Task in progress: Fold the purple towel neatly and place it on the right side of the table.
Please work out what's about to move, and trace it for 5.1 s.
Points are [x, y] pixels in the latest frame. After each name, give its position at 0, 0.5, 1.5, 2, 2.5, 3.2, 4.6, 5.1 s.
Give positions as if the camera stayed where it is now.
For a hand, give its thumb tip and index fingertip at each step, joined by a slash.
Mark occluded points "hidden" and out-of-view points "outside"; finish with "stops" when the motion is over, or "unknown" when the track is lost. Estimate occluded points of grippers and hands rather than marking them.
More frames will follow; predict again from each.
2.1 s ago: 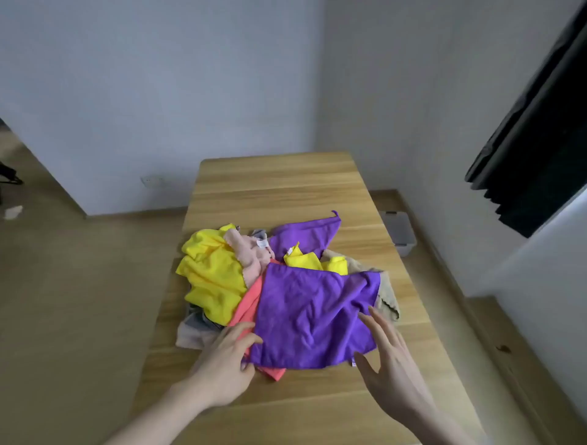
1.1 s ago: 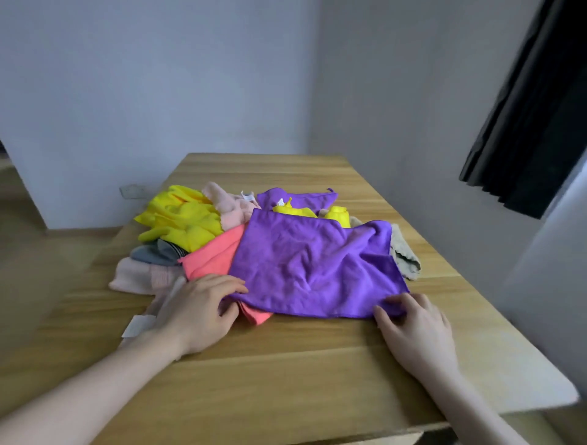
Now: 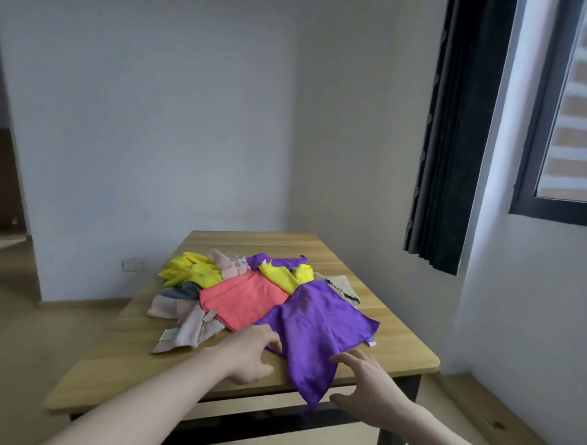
purple towel: [316, 330] [314, 324] [341, 313] [352, 272] [327, 249] [322, 240] [329, 344] [318, 339]
left hand: [268, 364]/[276, 351] [247, 348]/[263, 333] [314, 313]/[316, 309] [299, 222]/[292, 229] [295, 162]/[293, 168] [291, 191]/[289, 199] [280, 317]/[272, 323] [270, 299]/[266, 307]
right hand: [327, 393]/[324, 355] [320, 380]/[313, 371] [365, 284]/[354, 281] [402, 238]/[392, 240] [392, 188]/[385, 189] [386, 206]/[377, 208] [384, 312]/[383, 314] [356, 299]/[357, 301]

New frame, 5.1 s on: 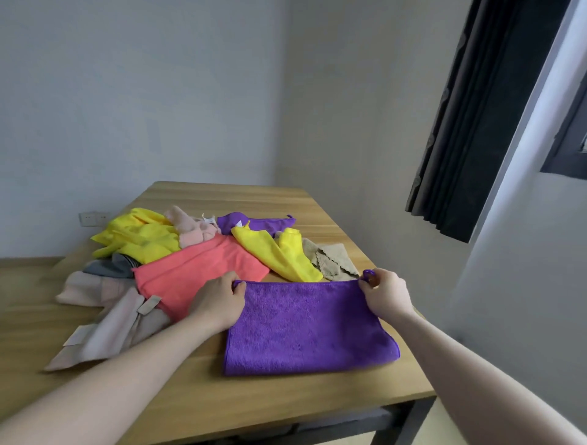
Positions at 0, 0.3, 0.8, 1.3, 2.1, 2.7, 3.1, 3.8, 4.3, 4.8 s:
purple towel: [307, 328] [302, 329] [300, 330] [304, 329] [314, 357] [334, 346] [331, 354] [353, 366] [353, 368] [325, 373]
left hand: [242, 282]/[236, 293] [243, 285]/[238, 291] [246, 289]/[241, 297] [245, 294]/[244, 296] [238, 354]/[238, 354] [339, 348]/[331, 313] [328, 368]/[317, 325] [282, 356]/[280, 330] [282, 360]/[281, 338] [266, 343]/[275, 335]
right hand: [362, 281]/[363, 284] [357, 288]/[362, 283] [349, 290]/[356, 280] [358, 293]/[356, 296] [399, 356]/[386, 356] [347, 334]/[351, 307] [354, 346]/[359, 317] [413, 339]/[437, 332] [409, 343]/[426, 340] [334, 317]/[345, 286]

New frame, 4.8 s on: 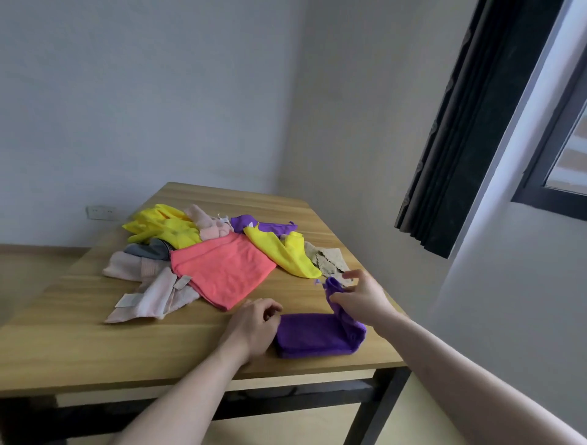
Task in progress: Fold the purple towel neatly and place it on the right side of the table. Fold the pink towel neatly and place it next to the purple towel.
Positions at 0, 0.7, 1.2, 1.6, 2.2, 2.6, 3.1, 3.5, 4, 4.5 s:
purple towel: [326, 332] [295, 335] [301, 329] [300, 333] [300, 343] [320, 323] [369, 318] [390, 321] [407, 331] [407, 331]
left hand: [277, 315]/[284, 311] [279, 303]/[277, 320] [284, 307]/[275, 314] [278, 319]/[272, 315] [282, 319]/[276, 336] [273, 314]/[277, 331] [276, 322]/[278, 325] [278, 322]/[282, 315] [264, 312]/[274, 311] [248, 303]/[252, 303]
right hand: [333, 297]/[341, 276] [302, 324]/[297, 300] [292, 329]/[303, 304] [290, 333]/[296, 309] [304, 317]/[302, 316] [301, 332]/[311, 307] [370, 337]/[362, 306] [396, 332]/[383, 310] [314, 333]/[308, 301] [292, 318]/[295, 301]

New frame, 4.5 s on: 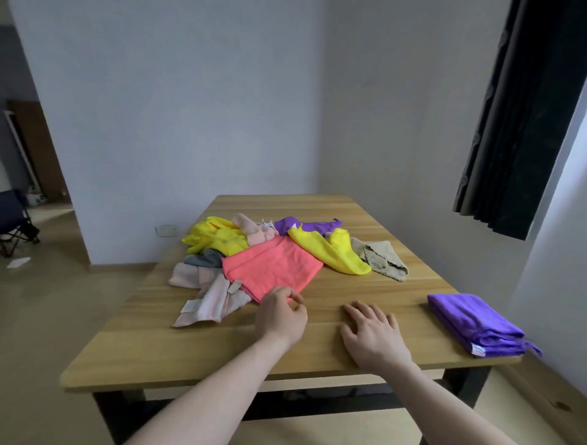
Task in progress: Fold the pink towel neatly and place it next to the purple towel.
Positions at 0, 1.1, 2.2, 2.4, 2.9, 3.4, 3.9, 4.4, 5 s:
coral pink towel: [271, 266] [274, 262] [340, 256] [332, 263] [357, 247] [302, 295] [333, 266] [343, 169] [344, 412]
left hand: [296, 304]/[299, 304] [247, 225]/[247, 227] outside outside outside [267, 69]/[253, 97] [272, 122]/[264, 133] [268, 82]/[265, 100] [253, 389]/[236, 400]
right hand: [342, 318]/[344, 300] [339, 321]/[344, 301] [408, 158]/[393, 151] [411, 188]/[381, 176] [454, 229]/[434, 223] [495, 171]/[533, 202] [453, 156]/[439, 167] [469, 104]/[453, 113] [460, 367]/[467, 385]

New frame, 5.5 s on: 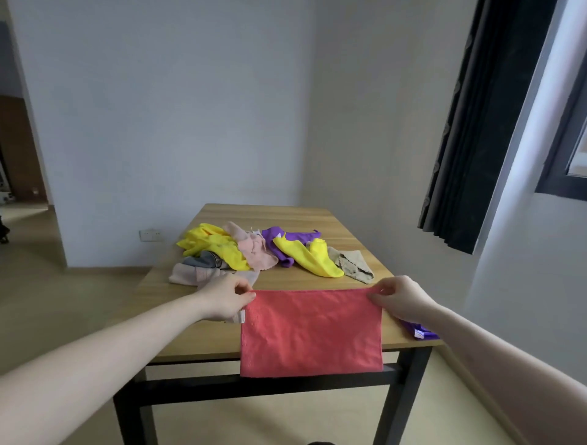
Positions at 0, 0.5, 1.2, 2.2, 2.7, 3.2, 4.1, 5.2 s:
coral pink towel: [312, 333] [310, 331] [312, 331] [310, 335] [310, 335] [311, 322] [318, 310] [307, 312]
left hand: [256, 293]/[246, 305] [258, 293]/[250, 300] [266, 293]/[258, 300] [260, 300]/[261, 300] [259, 301]/[264, 303] [260, 291]/[256, 295] [276, 298]/[267, 305] [273, 310]/[282, 296]
right hand: [368, 293]/[368, 295] [356, 295]/[356, 299] [357, 296]/[358, 298] [354, 304]/[352, 302] [356, 296]/[354, 295] [359, 290]/[359, 289] [366, 299]/[365, 298] [341, 308]/[342, 291]

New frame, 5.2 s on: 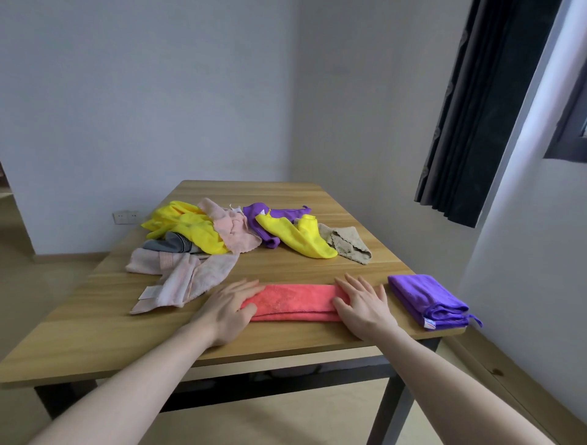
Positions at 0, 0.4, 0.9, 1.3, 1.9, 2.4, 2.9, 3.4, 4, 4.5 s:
coral pink towel: [295, 302] [298, 303] [300, 297] [302, 289] [320, 295] [317, 302] [282, 315] [275, 321] [276, 322] [305, 339]
left hand: [253, 303]/[265, 284] [251, 304]/[265, 279] [335, 324]/[332, 294] [336, 306]/[334, 286] [285, 298]/[279, 284] [277, 299]/[277, 297] [259, 288]/[273, 295] [268, 281]/[274, 298] [269, 305]/[275, 301] [270, 300]/[270, 309]
right hand: [336, 296]/[336, 276] [344, 292]/[356, 278] [362, 280]/[368, 270] [359, 289]/[363, 273] [374, 285]/[383, 268] [360, 267]/[352, 247] [298, 302]/[281, 298] [279, 324]/[260, 317] [289, 320]/[281, 312] [273, 302]/[292, 301]

